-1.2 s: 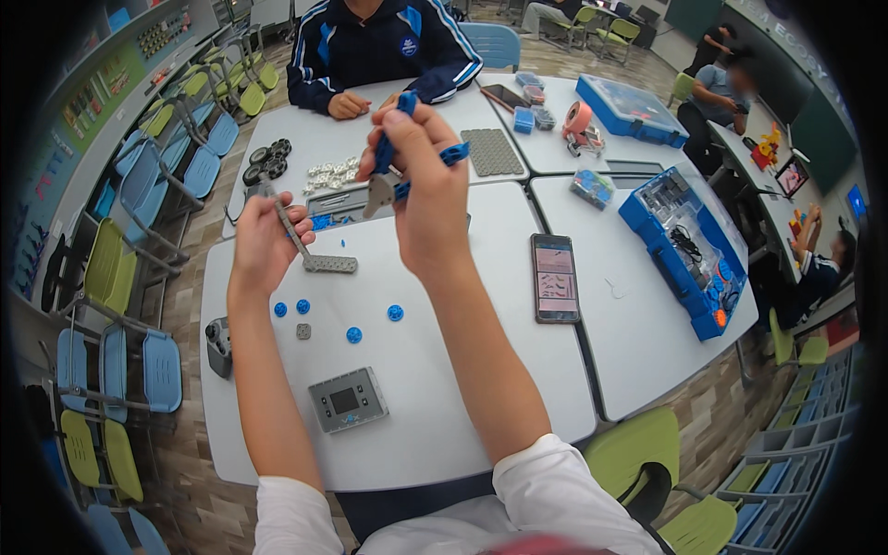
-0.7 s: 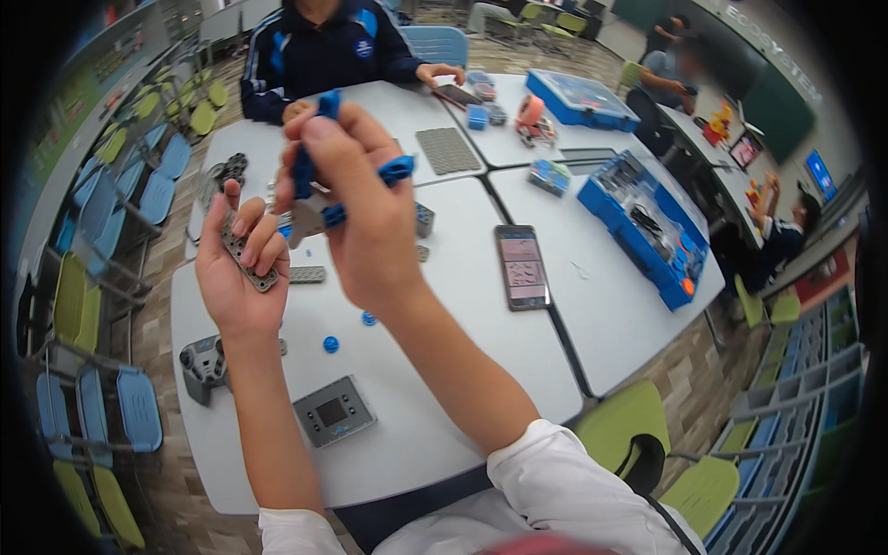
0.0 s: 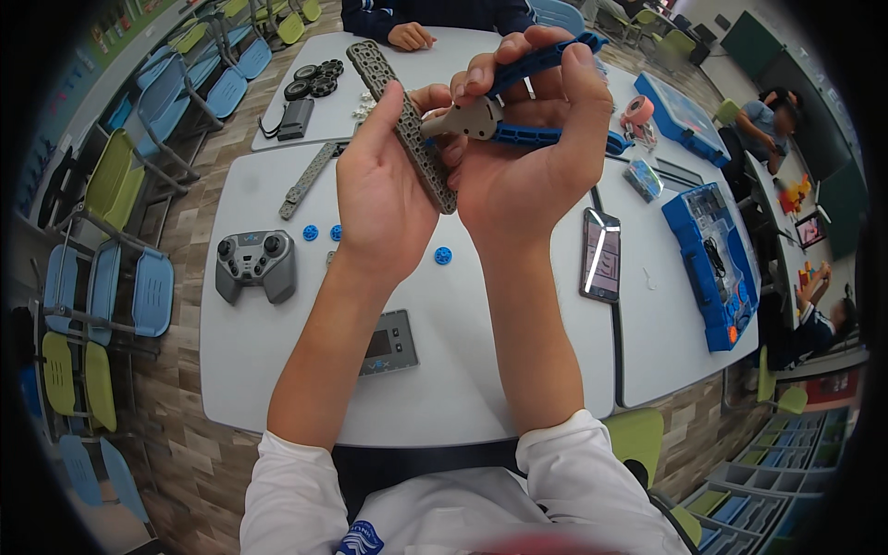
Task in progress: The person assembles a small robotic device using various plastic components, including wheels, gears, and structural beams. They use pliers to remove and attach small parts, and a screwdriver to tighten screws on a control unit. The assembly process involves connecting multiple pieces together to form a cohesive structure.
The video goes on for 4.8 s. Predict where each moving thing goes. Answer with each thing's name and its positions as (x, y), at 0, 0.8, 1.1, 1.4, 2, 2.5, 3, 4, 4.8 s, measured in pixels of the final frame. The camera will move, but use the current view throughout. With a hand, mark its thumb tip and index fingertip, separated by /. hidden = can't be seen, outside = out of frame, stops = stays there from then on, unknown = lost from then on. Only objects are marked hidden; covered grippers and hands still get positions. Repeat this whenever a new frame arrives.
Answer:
blue-handled pliers: (502, 117) (605, 123) (648, 144) (670, 168) (721, 230) (857, 197) (462, 86) (456, 178) (521, 282)
long gray perforated beam: (404, 128) (402, 133) (389, 112) (380, 107) (356, 105) (403, 104) (393, 92) (471, 226) (479, 218)
short gray perforated beam: (389, 192) (389, 192) (389, 192) (389, 192) (389, 192) (389, 192) (389, 192) (374, 190) (398, 210)
small blue connector pin: hidden hidden hidden hidden (779, 194) (495, 131) (428, 156) (393, 172) (393, 172)
left hand: (383, 81)/(441, 93) (396, 88)/(442, 122) (389, 89)/(436, 130) (375, 80)/(423, 121) (379, 85)/(402, 120) (452, 103)/(453, 143) (435, 128)/(422, 149) (366, 194)/(365, 173) (376, 217)/(380, 204)
right hand: (588, 50)/(536, 42) (583, 44)/(526, 100) (597, 64)/(527, 143) (610, 81)/(519, 170) (858, 315)/(783, 323) (697, 68)/(654, 74) (432, 60)/(440, 46) (461, 196)/(468, 196) (493, 293)/(543, 261)

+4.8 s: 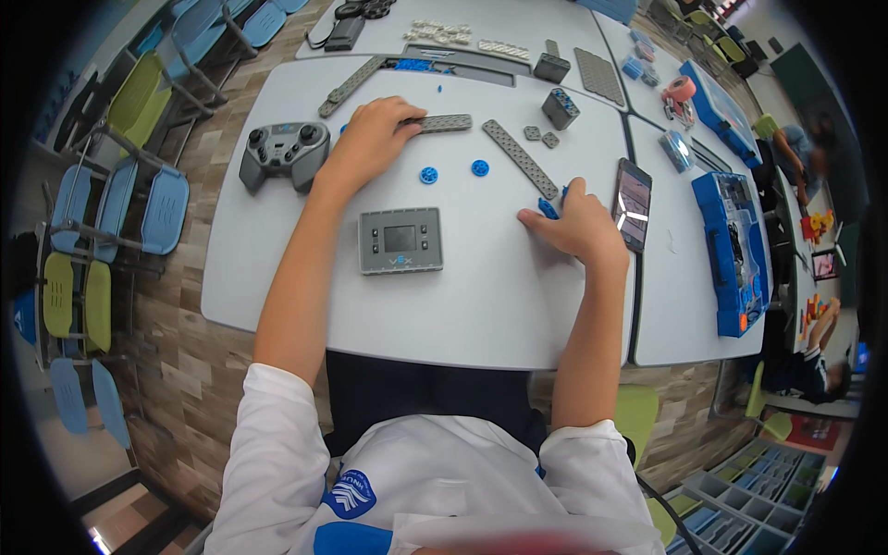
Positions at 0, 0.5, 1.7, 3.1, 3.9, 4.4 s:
short gray perforated beam: (440, 123) (448, 137) (449, 140) (434, 141) (435, 141) hidden
left hand: (416, 128)/(421, 117) (425, 142)/(430, 123) (422, 148)/(424, 134) (423, 147)/(423, 135) (411, 135)/(411, 136) (412, 135)/(420, 129)
right hand: (522, 220)/(574, 202) (484, 149)/(491, 117) (480, 147)/(472, 134) (452, 142)/(442, 132) (439, 144)/(432, 135) (439, 140)/(437, 139)

